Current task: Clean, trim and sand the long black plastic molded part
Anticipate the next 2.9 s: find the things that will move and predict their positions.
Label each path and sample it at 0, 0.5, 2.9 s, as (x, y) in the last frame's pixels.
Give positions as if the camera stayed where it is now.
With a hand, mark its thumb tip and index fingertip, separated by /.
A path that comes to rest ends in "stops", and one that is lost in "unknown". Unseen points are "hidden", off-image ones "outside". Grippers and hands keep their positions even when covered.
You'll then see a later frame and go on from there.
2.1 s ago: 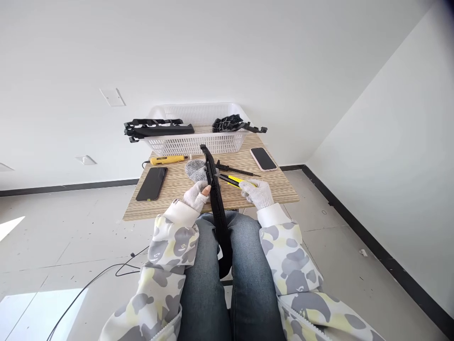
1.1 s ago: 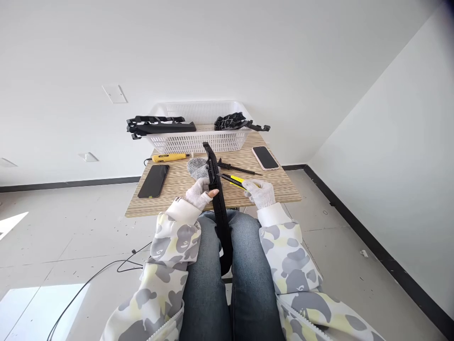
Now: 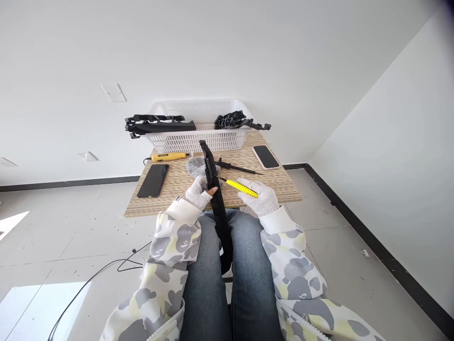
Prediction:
left hand: (218, 187)/(212, 183) (219, 187)/(213, 182) (215, 170)/(208, 168)

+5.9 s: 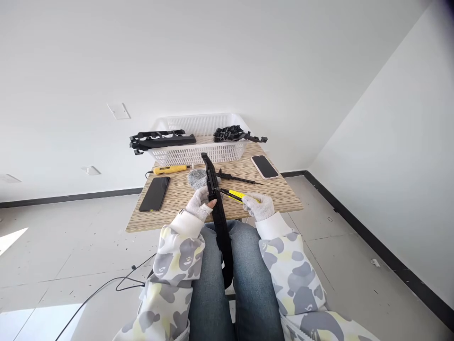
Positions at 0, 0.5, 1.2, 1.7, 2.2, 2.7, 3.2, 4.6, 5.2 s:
yellow and black utility knife: (237, 195) (235, 196) (234, 182) stops
right hand: (241, 196)/(238, 197) (238, 197)/(237, 199) (238, 182)/(239, 183) (238, 184)/(240, 185) (237, 185)/(241, 189) unknown

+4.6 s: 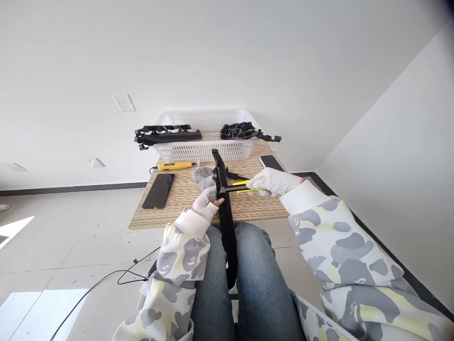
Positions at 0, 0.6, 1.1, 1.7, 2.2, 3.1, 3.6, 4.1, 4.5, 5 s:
yellow and black utility knife: (241, 187) (242, 185) (242, 185) (243, 189) (246, 189) (259, 189) (251, 187) (242, 193) (264, 186) (263, 185)
left hand: (224, 198)/(222, 188) (224, 198)/(222, 189) (225, 198)/(222, 188) (225, 200)/(222, 192) (226, 202)/(222, 192) (226, 199)/(221, 193) (227, 202)/(220, 188) (227, 203)/(210, 183) (224, 198)/(221, 184) (231, 179)/(224, 176)
right hand: (244, 186)/(250, 194) (246, 186)/(251, 190) (246, 187)/(253, 191) (244, 189)/(254, 198) (244, 188)/(247, 195) (256, 181)/(258, 200) (252, 189)/(253, 196) (245, 197)/(238, 185) (261, 196)/(263, 184) (260, 194)/(261, 185)

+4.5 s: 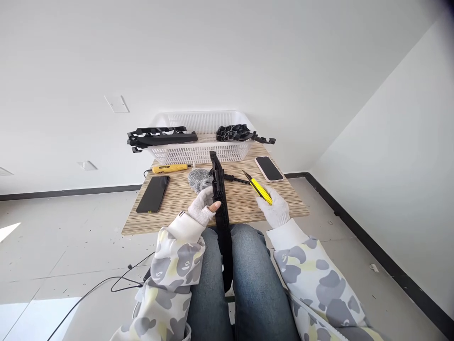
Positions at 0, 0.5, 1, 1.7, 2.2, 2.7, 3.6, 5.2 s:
long black plastic molded part: (222, 218) (222, 220) (221, 225) (221, 216) (210, 205) (211, 212) (208, 202) (206, 199)
yellow and black utility knife: (259, 189) (258, 187) (257, 188) (253, 192) (235, 200) (230, 199) (232, 188) (233, 188)
left hand: (219, 201)/(217, 187) (226, 182)/(219, 179) (224, 180)/(218, 179) (223, 201)/(219, 196) (211, 181)/(210, 180) (209, 182)/(214, 185) (214, 203)/(212, 189) (212, 200)/(206, 187)
right hand: (256, 198)/(258, 186) (255, 196)/(257, 187) (253, 195)/(253, 188) (255, 196)/(251, 195) (237, 203)/(236, 204) (230, 204)/(232, 204) (232, 192)/(235, 195) (232, 193)/(233, 194)

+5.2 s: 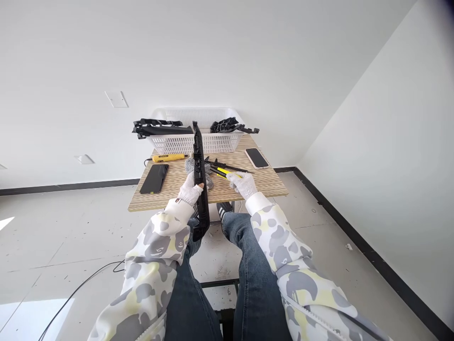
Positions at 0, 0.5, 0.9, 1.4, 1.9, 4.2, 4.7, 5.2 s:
long black plastic molded part: (201, 182) (201, 181) (201, 180) (200, 180) (200, 180) (198, 173) (200, 169) (202, 165)

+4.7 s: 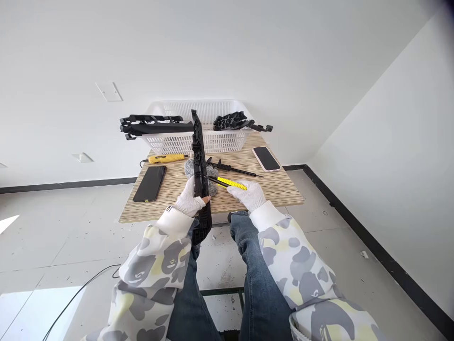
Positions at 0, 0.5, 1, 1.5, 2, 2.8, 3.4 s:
long black plastic molded part: (201, 174) (203, 169) (201, 167) (202, 165) (203, 162) stops

